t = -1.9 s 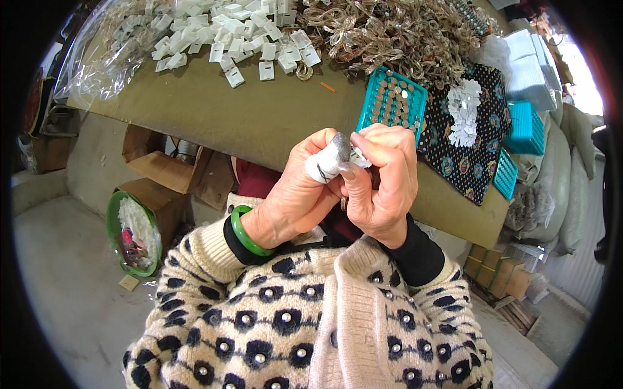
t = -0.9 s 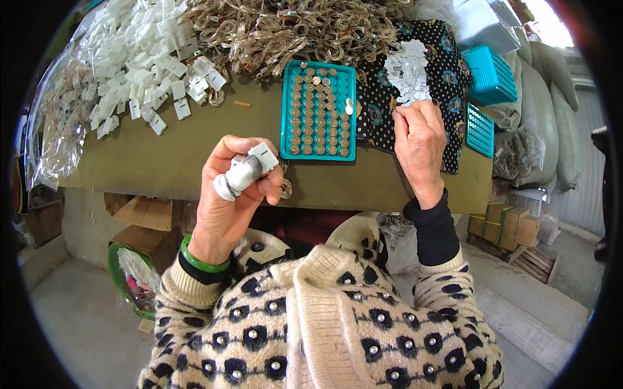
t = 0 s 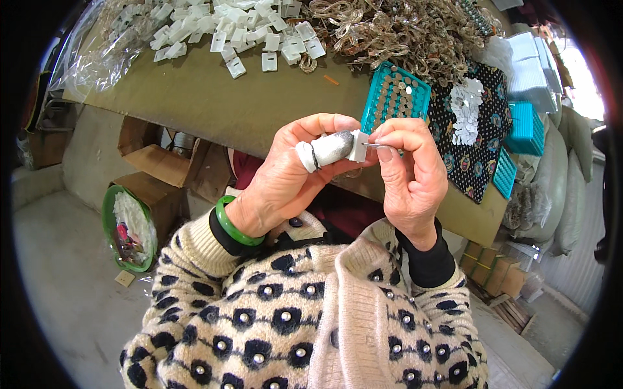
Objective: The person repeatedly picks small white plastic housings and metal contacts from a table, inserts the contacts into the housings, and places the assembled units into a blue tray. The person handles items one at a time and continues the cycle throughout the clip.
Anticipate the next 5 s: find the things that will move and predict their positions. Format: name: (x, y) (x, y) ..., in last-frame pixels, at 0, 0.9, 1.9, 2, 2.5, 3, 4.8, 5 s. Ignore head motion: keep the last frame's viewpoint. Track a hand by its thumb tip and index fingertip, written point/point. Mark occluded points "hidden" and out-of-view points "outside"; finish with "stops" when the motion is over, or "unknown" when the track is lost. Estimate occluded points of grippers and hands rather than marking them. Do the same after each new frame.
white plastic battery housing: (358, 146) (360, 146) hidden hidden (304, 111) (311, 121) (295, 155) (283, 152)
white plastic battery housing: (311, 41) (311, 41) (312, 44) (312, 49) (314, 71) stops
coiled clear wire with contact: hidden hidden (312, 148) (310, 152) (327, 130) (332, 127) (327, 193) (322, 179)
coiled clear wire with contact: (308, 64) (308, 64) (311, 60) (325, 64) (371, 63) (366, 122) (364, 133) (354, 147)
left hand: (332, 136)/(351, 121) (341, 135)/(353, 124) (283, 96)/(291, 89) (287, 99)/(295, 91) (303, 85)/(322, 80) (312, 92)/(334, 84) (288, 113)/(313, 129) (285, 111)/(305, 123)
right hand: (377, 145)/(382, 141) (372, 146)/(379, 141) (330, 76)/(335, 75) (334, 77)/(342, 82) (384, 72)/(367, 76) (374, 136)/(366, 126) (344, 135)/(348, 134) (336, 132)/(335, 125)

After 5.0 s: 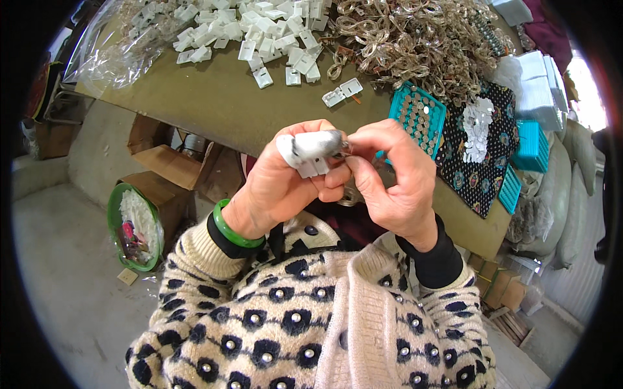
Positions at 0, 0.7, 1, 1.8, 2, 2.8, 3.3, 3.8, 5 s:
white plastic battery housing: (312, 167) (334, 129) (331, 127) (351, 138) (348, 140) (342, 132) (349, 157) hidden (354, 162)
white plastic battery housing: (342, 92) (352, 104) (366, 119) (383, 129) (381, 132) (375, 116) (377, 116) (368, 113) (381, 160)
coiled clear wire with contact: (349, 194) (280, 89) hidden hidden hidden hidden hidden hidden hidden
coiled clear wire with contact: (382, 167) (386, 171) (390, 171) (406, 201) (415, 210) hidden hidden (383, 176) (368, 206)
left hand: (316, 128)/(334, 141) (329, 112)/(337, 98) (351, 134)/(360, 111) (356, 140)/(373, 116) (361, 145)/(371, 121) (371, 142)/(364, 116) (361, 119)/(372, 111) (360, 124)/(369, 107) (374, 163)/(375, 158)
right hand: (361, 150)/(362, 144) (400, 122)/(392, 112) (403, 115)/(395, 109) (404, 150)/(407, 140) (409, 154)/(415, 146) (392, 154)/(392, 144) (394, 144)/(401, 139) (392, 145)/(392, 134) (441, 137)/(443, 134)

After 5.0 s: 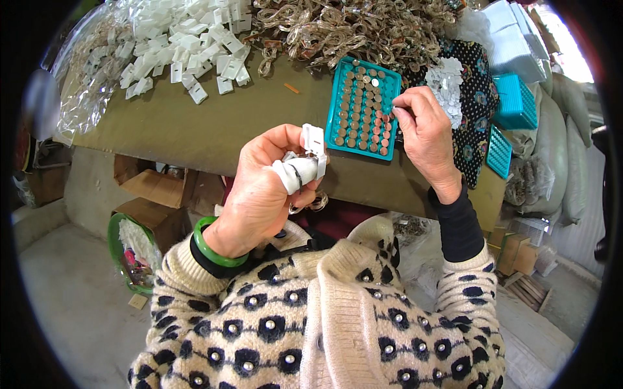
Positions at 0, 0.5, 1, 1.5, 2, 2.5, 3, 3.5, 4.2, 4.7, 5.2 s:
white plastic battery housing: (290, 158) (297, 143) (295, 149) (297, 156) (296, 154) (296, 155) (296, 156) (297, 158) hidden hidden (315, 182)
white plastic battery housing: (314, 150) (328, 128) (335, 126) (339, 135) (329, 144) (349, 126) (350, 128) (349, 139) (335, 139) (334, 142) (334, 148)
coiled clear wire with contact: (313, 201) (313, 185) (319, 189) (324, 194) (330, 199) (339, 184) (330, 195) (320, 206) (314, 202) (322, 192) (319, 197)
button cell battery: (392, 114) (386, 117) (351, 140) (340, 146) hidden hidden hidden hidden hidden hidden hidden
button cell battery: hidden hidden hidden hidden (386, 118) (376, 122) (355, 137) hidden hidden hidden hidden
left hand: (310, 154)/(315, 148) (315, 140)/(323, 120) (330, 150)/(333, 123) (331, 159)/(333, 131) (324, 155)/(325, 142) (320, 136)/(341, 118) (329, 142)/(336, 128) (326, 156)/(335, 138) (302, 145)/(319, 132) (307, 141)/(315, 130) (314, 141)/(317, 147)
right hand: (402, 109)/(403, 105) (397, 122)/(395, 114) (358, 143)/(358, 132) (347, 148)/(348, 139) (392, 125)/(391, 111) (385, 127)/(390, 121) (362, 136)/(366, 129) (350, 156)/(356, 134) (349, 130)/(349, 109) (340, 135)/(342, 120) (323, 151)/(332, 130)

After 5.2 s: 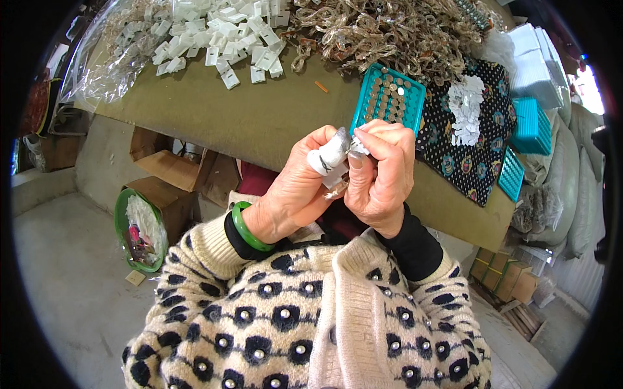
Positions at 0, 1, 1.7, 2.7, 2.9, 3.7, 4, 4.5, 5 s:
white plastic battery housing: (335, 177) hidden (320, 174) hidden hidden hidden hidden hidden hidden
white plastic battery housing: (357, 147) (348, 150) (359, 150) (354, 159) (351, 160) (131, 22) hidden hidden hidden
coiled clear wire with contact: (300, 60) (300, 60) (300, 60) (300, 60) (300, 60) (300, 60) (300, 60) (306, 74) (350, 102)
small white plastic tab: hidden (459, 141) (444, 145) (364, 150) (361, 151) hidden hidden hidden hidden
left hand: (340, 138)/(340, 144) (326, 144)/(340, 133) (328, 136)/(350, 127) (335, 147)/(350, 138) (332, 151)/(347, 141) (116, 31)/(132, 7) (184, 44)/(189, 29) (276, 78)/(279, 60) (298, 103)/(312, 96)
right hand: (347, 148)/(358, 129) (466, 155)/(461, 145) (446, 144)/(448, 142) (365, 159)/(372, 154) (367, 161)/(369, 155) (336, 122)/(337, 116) (321, 78)/(314, 69) (314, 68)/(311, 62) (346, 102)/(344, 83)

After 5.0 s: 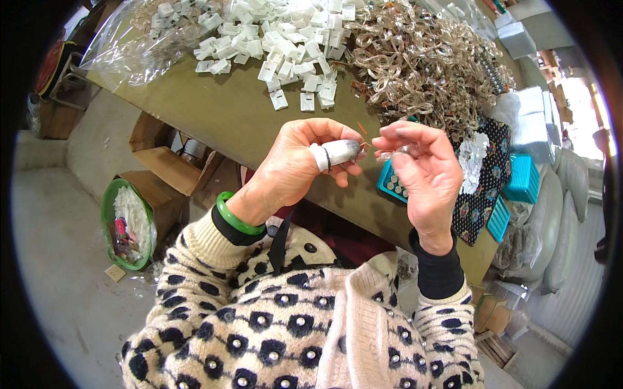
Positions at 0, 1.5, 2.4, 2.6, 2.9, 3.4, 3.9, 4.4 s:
white plastic battery housing: hidden hidden (329, 84) (337, 98) (370, 153) (370, 147) (383, 148) (386, 154)
coiled clear wire with contact: (394, 152) (381, 182) (355, 171) (367, 162) (381, 162) (395, 167) (398, 159) (401, 211)
left hand: (349, 143)/(358, 138) (365, 174)/(363, 179) (311, 91)/(325, 82) (325, 109)/(333, 101) (368, 171)/(378, 143) (371, 162)/(379, 142) (369, 168)/(380, 147) (371, 176)/(377, 150)
right hand: (391, 152)/(394, 135) (376, 188)/(382, 170) (358, 177)/(365, 173) (373, 171)/(381, 164) (383, 171)/(389, 165) (400, 172)/(400, 169) (403, 173)/(407, 166) (403, 172)/(400, 167)

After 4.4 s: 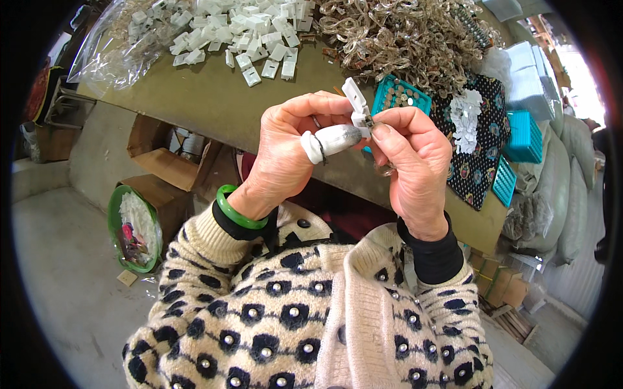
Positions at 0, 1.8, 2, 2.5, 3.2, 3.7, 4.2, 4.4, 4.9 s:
white plastic battery housing: (358, 107) (347, 106) (357, 124) (351, 130) (362, 143) (379, 138) (382, 136) (383, 138) (370, 141)
coiled clear wire with contact: (386, 167) hidden hidden hidden (353, 184) hidden hidden hidden (361, 187)
button cell battery: hidden hidden hidden (418, 141) (424, 149) (405, 145) (378, 146) (382, 150) (386, 149)
left hand: (346, 132)/(349, 105) (338, 120)/(348, 100) (346, 142)/(354, 119) (328, 139)/(347, 125) (356, 152)/(358, 146) (372, 149)/(376, 130) (377, 156)/(380, 133) (377, 158)/(379, 134) (368, 150)/(369, 139)
right hand: (380, 124)/(378, 121) (370, 137)/(366, 121) (358, 142)/(354, 124) (420, 140)/(421, 131) (424, 152)/(431, 148) (410, 154)/(412, 146) (391, 155)/(391, 140) (393, 152)/(393, 139) (420, 148)/(423, 140)

